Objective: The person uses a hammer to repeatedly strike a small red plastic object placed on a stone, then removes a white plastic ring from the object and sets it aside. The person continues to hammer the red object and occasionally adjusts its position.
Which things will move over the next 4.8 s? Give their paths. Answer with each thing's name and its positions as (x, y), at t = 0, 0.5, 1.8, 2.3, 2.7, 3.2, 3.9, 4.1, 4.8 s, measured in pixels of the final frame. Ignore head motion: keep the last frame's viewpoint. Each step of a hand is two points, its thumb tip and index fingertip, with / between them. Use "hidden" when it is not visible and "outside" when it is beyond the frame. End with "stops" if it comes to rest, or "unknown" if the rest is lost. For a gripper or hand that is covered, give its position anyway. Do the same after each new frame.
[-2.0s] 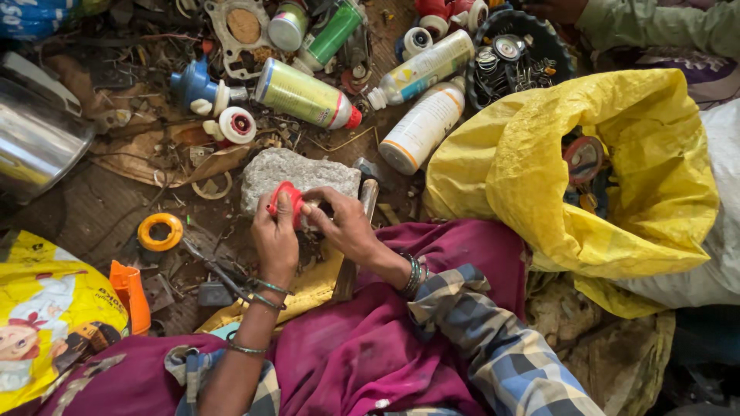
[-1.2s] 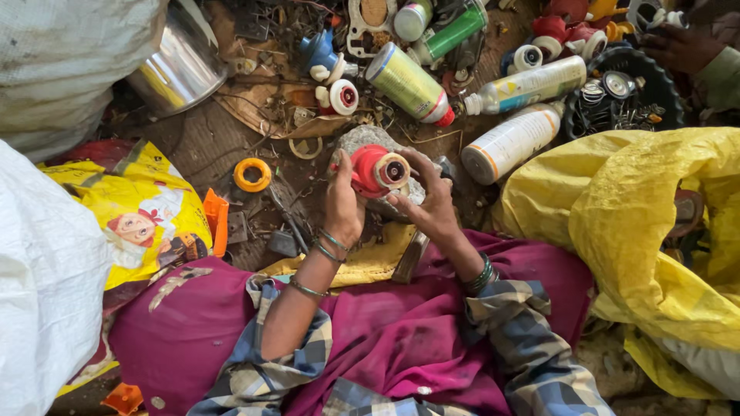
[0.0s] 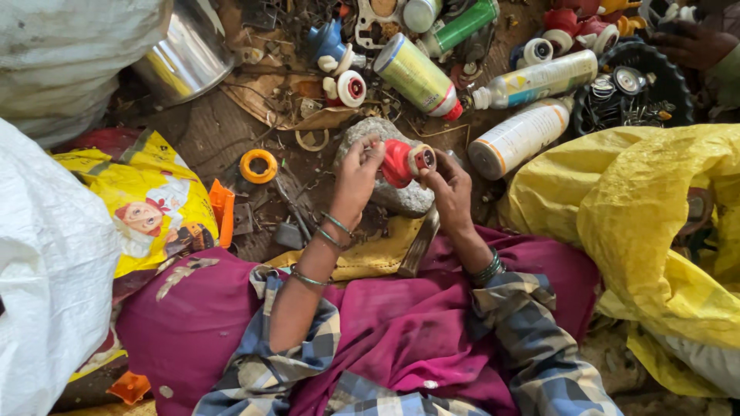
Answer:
wooden-handled hammer: (422, 239) (422, 239) (472, 213) (490, 222) (473, 237) (441, 236) (493, 235) (478, 240) (458, 242)
white plastic ring: (422, 159) (404, 168) (405, 170) (402, 170) (401, 171) (404, 169) (405, 164) (410, 168) (410, 168)
left hand: (380, 149)/(380, 142) (387, 185)/(379, 153) (407, 192)/(396, 148) (404, 192)/(393, 147) (401, 193)/(393, 151) (399, 192)/(395, 151) (384, 181)/(364, 134) (327, 126)/(294, 94) (164, 121)/(162, 112)
right hand: (425, 172)/(423, 151) (410, 177)/(419, 151) (475, 205)/(458, 204) (464, 259)/(476, 236) (453, 271)/(463, 244) (432, 264)/(446, 233) (492, 238)/(473, 229) (465, 230)/(456, 226) (456, 238)/(464, 222)

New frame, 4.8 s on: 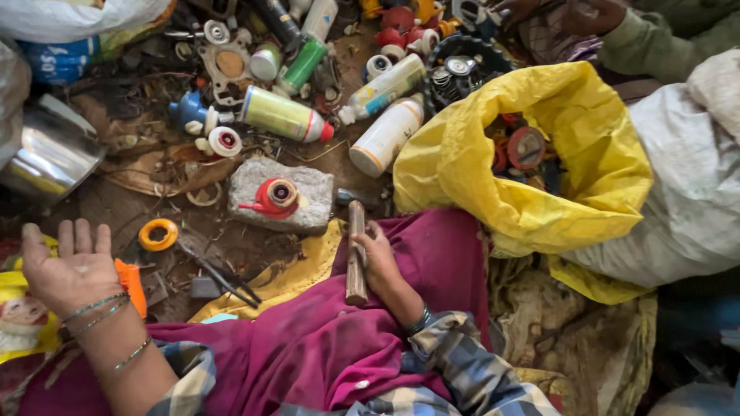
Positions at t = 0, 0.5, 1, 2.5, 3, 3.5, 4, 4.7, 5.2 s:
red plastic valve housing: (275, 199) (275, 199) (275, 199) (275, 199) (270, 194) (270, 197) (268, 194) (296, 187) (297, 182)
wooden-handled hammer: (356, 240) (359, 239) (356, 235) (348, 244) (352, 238) (344, 257) stops
white plastic ring: (282, 193) (282, 193) (282, 193) (282, 193) (275, 188) (274, 191) (263, 181) (287, 174) (289, 179)
left hand: (26, 233)/(31, 228) (131, 202)/(138, 193) (185, 190)/(185, 186) (179, 231)/(157, 223) (284, 211)/(258, 176) (285, 207)/(265, 178) (285, 196)/(263, 176) (301, 195)/(278, 155) (303, 197)/(281, 161)
right hand: (359, 239)/(366, 224) (349, 243)/(355, 219) (346, 238)/(348, 220) (347, 247)/(346, 229) (346, 249)/(348, 230) (298, 215)/(292, 191) (306, 170)/(302, 163) (327, 159)/(289, 172) (317, 170)/(292, 178)

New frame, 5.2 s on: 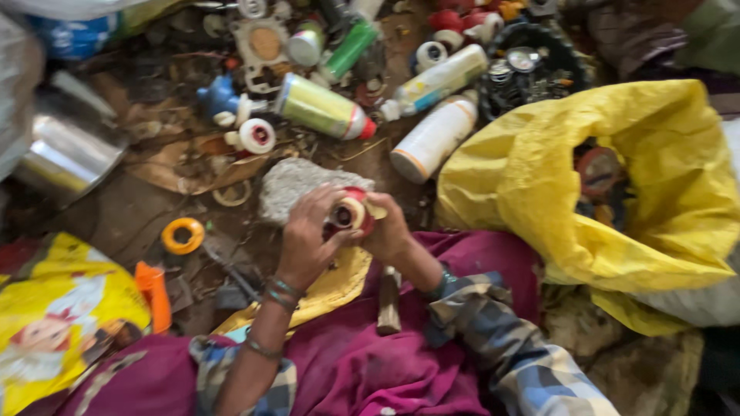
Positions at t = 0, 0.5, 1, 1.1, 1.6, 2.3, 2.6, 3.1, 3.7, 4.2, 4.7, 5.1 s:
red plastic valve housing: (354, 213) (354, 213) (345, 213) (342, 217) (321, 222) (327, 215) (325, 216) (325, 225) (327, 212) (324, 209) (318, 224) (296, 208)
white plastic ring: (348, 214) (345, 214) (337, 203) (325, 207) (306, 203) (317, 204) (314, 203) (315, 204) (338, 211) (343, 209) (341, 224) (316, 207)
left hand: (361, 235)/(341, 193) (356, 233)/(342, 190) (359, 232)/(323, 178) (351, 225)/(324, 185) (320, 209)/(310, 186) (337, 230)/(317, 183) (336, 226)/(315, 181) (331, 217)/(313, 180) (342, 230)/(321, 177) (306, 196)/(320, 196) (313, 203)/(327, 206) (291, 193)/(296, 197)
right hand: (372, 193)/(343, 198) (364, 198)/(335, 188) (369, 187)/(331, 199) (362, 193)/(325, 203) (335, 211)/(330, 195) (337, 209)/(338, 198) (337, 211)/(335, 195) (338, 211)/(333, 197) (338, 209)/(335, 196) (342, 210)/(339, 188) (340, 228)/(327, 195) (352, 199)/(352, 178)

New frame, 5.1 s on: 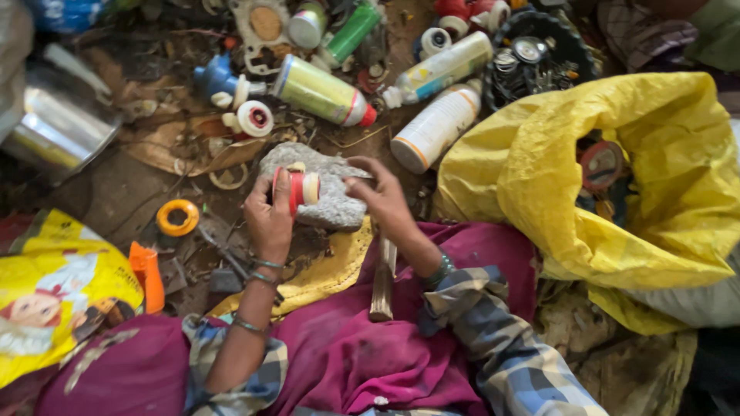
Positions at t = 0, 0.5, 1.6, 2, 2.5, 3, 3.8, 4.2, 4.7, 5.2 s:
red plastic valve housing: (290, 190) (302, 187) (302, 205) (294, 209) (301, 204) (300, 202) (284, 197) stops
wooden-handled hammer: (385, 263) (385, 263) (396, 237) (401, 235) (401, 234) (399, 233) (400, 247) (325, 269) (392, 258) (339, 293)
white plastic ring: (311, 188) (320, 183) (311, 191) (301, 193) (309, 188) (312, 188) (298, 186) stops
left hand: (285, 175)/(291, 179) (319, 196)/(301, 192) (324, 217)/(301, 213) (288, 204)/(298, 210) (308, 203)/(303, 205) (322, 218)/(295, 196) (309, 213)/(290, 206) (308, 215)/(294, 215) stops
right hand: (348, 182)/(348, 161) (408, 208)/(408, 188) (393, 211)/(382, 212) (395, 208)/(382, 211) (394, 210)/(381, 211) (398, 206)/(381, 210) (394, 244)/(400, 216) (339, 274)/(346, 224) (384, 265)/(396, 233) (372, 288)/(390, 228)

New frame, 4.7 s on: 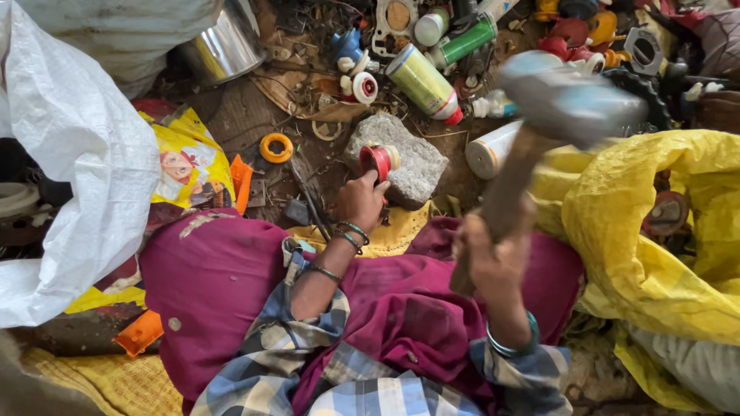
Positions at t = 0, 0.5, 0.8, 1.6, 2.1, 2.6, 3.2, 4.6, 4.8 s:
red plastic valve housing: (375, 162) (371, 164) (372, 164) (373, 161) (372, 161) (371, 162) (372, 154) (360, 138) (322, 120)
wooden-handled hammer: (515, 173) (470, 185) (431, 189) (420, 196) (600, 176) (462, 179) (428, 256) (393, 150) (393, 150)
white plastic ring: (392, 157) (387, 157) (390, 158) (389, 157) (388, 156) hidden hidden (468, 163) (407, 170)
left hand: (389, 182)/(378, 186) (388, 186)/(376, 186) (387, 186)/(375, 188) (384, 185)/(376, 183) (383, 185)/(376, 180) (385, 185)/(374, 186) (384, 176)/(372, 171) (365, 147)/(358, 148) (327, 127)/(320, 131)
right hand: (465, 223)/(481, 200) (452, 235)/(481, 191) (415, 218)/(435, 182) (421, 222)/(432, 188) (540, 212)/(569, 181) (455, 208)/(462, 180) (428, 262)/(419, 267) (482, 147)/(472, 150) (398, 156)/(400, 154)

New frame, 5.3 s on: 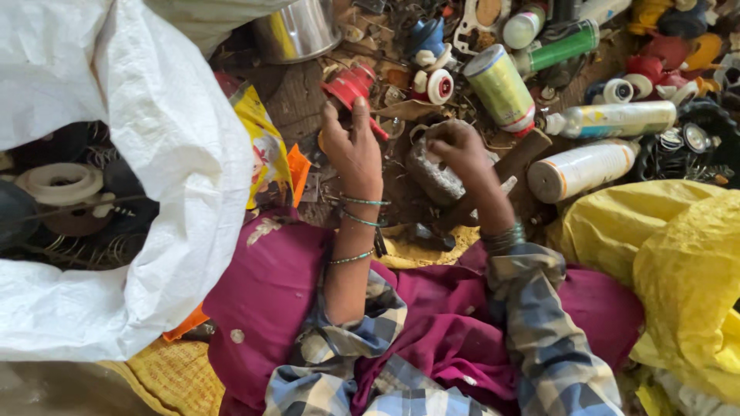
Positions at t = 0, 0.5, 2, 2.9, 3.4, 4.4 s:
red plastic valve housing: (350, 88) (346, 86) (343, 87) (354, 93) (388, 98) (437, 149)
left hand: (360, 96)/(347, 93) (355, 96)/(343, 93) (350, 97)/(344, 92) (362, 102)/(353, 99) (383, 112)/(383, 107) (429, 169)/(447, 161)
right hand: (430, 144)/(428, 136) (407, 122)/(414, 122) (404, 114)/(407, 107) (465, 194)/(457, 196) (569, 61)/(583, 16) (523, 196)/(517, 190)

